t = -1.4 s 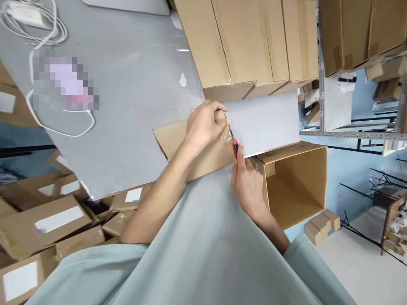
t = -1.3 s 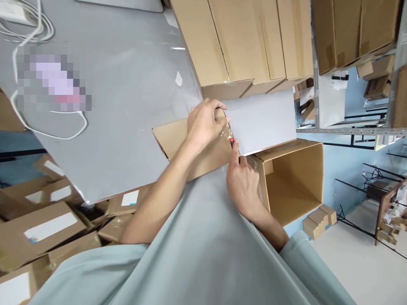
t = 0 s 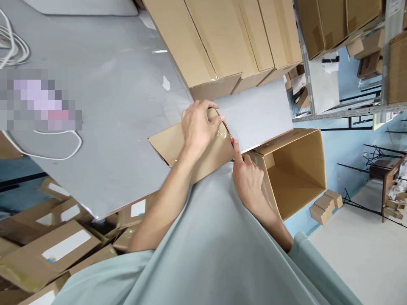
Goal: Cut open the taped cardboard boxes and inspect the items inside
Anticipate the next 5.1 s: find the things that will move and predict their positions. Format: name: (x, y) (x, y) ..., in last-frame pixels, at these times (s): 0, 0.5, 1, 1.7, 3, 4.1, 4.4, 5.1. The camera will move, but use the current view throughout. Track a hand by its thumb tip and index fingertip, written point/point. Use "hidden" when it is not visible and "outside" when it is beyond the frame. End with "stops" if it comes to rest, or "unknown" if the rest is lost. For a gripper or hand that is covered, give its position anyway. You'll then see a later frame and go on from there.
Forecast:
small taped cardboard box: (192, 150) (200, 144) (179, 157) (194, 141) (176, 148) (183, 148) (187, 144) (193, 142)
red and black utility knife: (233, 142) (256, 153) (244, 140) (228, 122) (176, 154) (216, 137) (235, 128) (257, 113)
left hand: (221, 117)/(219, 111) (213, 128)/(199, 105) (135, 162)/(103, 155) unknown
right hand: (243, 166)/(234, 141) (254, 160)/(257, 147) unknown

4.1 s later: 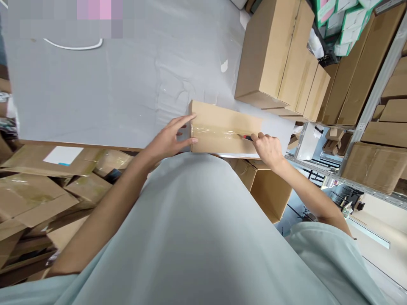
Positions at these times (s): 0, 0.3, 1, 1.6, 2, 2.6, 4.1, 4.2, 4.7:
small taped cardboard box: (224, 130) (226, 129) (229, 130) (213, 132) (228, 138) (227, 138) (225, 135) (230, 136) (232, 137)
red and black utility knife: (250, 137) (263, 139) (277, 138) (257, 139) (259, 145) (217, 161) (245, 168) (265, 160) (263, 145)
left hand: (200, 139)/(195, 115) (209, 138)/(194, 113) (217, 137)/(196, 110) (177, 131)/(158, 106) unknown
right hand: (260, 141)/(254, 140) (269, 142)/(266, 141) (276, 139)/(274, 139) (256, 142)/(250, 145) (259, 147)/(258, 136) (219, 169)/(219, 151) (242, 175)/(247, 158) (260, 165)/(265, 153) (261, 147)/(258, 142)

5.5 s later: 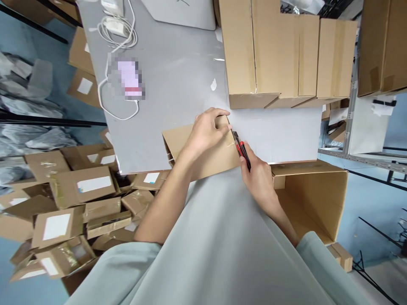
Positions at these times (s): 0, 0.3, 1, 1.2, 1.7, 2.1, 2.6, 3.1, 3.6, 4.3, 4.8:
small taped cardboard box: (203, 149) (202, 149) (200, 151) (200, 151) (202, 153) (206, 155) (212, 151) (189, 151) (189, 148) (193, 142) (197, 142)
red and black utility knife: (242, 151) (241, 153) (236, 152) (235, 152) (237, 161) (261, 164) (268, 145) (268, 149) (267, 153) stops
left hand: (229, 126)/(231, 116) (229, 126)/(230, 116) (228, 126)/(230, 116) (228, 127)/(231, 116) (233, 130)/(237, 121) (231, 128)/(234, 123) (201, 140)/(195, 122) (157, 155)/(145, 146) (134, 145)/(144, 144) (142, 139)/(146, 131) (196, 153)/(201, 143)
right hand: (245, 159)/(242, 143) (244, 163)/(242, 145) (242, 165)/(242, 145) (242, 164)/(240, 144) (243, 181)/(241, 157) (261, 178)/(260, 161) (268, 151)/(267, 149) (255, 144)/(256, 142) (226, 138)/(223, 141) (235, 139)/(243, 128) (220, 142)/(215, 121)

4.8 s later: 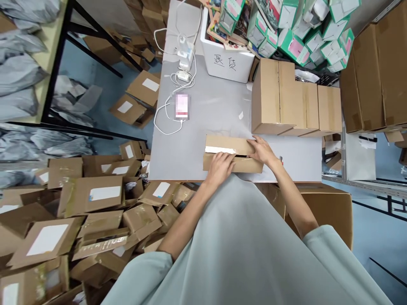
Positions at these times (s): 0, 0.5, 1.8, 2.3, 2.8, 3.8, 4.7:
small taped cardboard box: (233, 154) (236, 152) (238, 157) (240, 158) (243, 154) (252, 167) (241, 164)
white wrapping sheet: hidden (236, 153) hidden hidden hidden (242, 166) (240, 174)
left hand: (233, 162)/(236, 155) (228, 176)/(233, 176) unknown
right hand: (248, 156)/(246, 140) (252, 131)/(257, 140) (249, 172)/(247, 168) (251, 171)/(246, 168) (253, 172)/(246, 171) (250, 172)/(248, 177) (269, 166)/(268, 158)

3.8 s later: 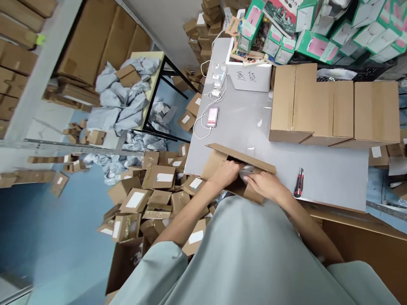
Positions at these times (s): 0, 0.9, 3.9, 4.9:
small taped cardboard box: (238, 174) (177, 160) stops
children's math book: hidden (241, 159) (282, 185) (227, 152)
white wrapping sheet: (245, 172) (226, 179) hidden hidden
left hand: (234, 170)/(241, 168) (210, 168)/(220, 164) unknown
right hand: (247, 179)/(248, 184) (260, 176)/(266, 167) (298, 188)/(303, 179) (228, 171)/(241, 157)

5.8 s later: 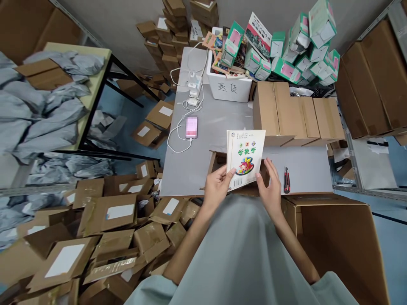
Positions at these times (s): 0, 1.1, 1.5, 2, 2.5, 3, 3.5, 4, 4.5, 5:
children's math book: (245, 158) (248, 165) (254, 156) (244, 171) (239, 163) (245, 155) (247, 166) (256, 154) (258, 166) (239, 186)
left hand: (238, 168)/(239, 166) (239, 172)/(237, 177) (248, 184)/(249, 173) (228, 180)/(232, 175) (228, 173)/(231, 170) (245, 185)/(245, 174) (243, 175)/(238, 174) (250, 177)/(249, 168) (239, 168)/(236, 163) (227, 169)/(227, 169)
right hand: (255, 173)/(260, 160) (260, 170)/(258, 164) (241, 177)/(243, 164) (249, 176)/(246, 175) (249, 167)/(251, 157) (245, 168)/(244, 163) (251, 167)/(247, 165) (240, 179)/(246, 163) (259, 173)/(255, 167) (245, 190)/(239, 186)

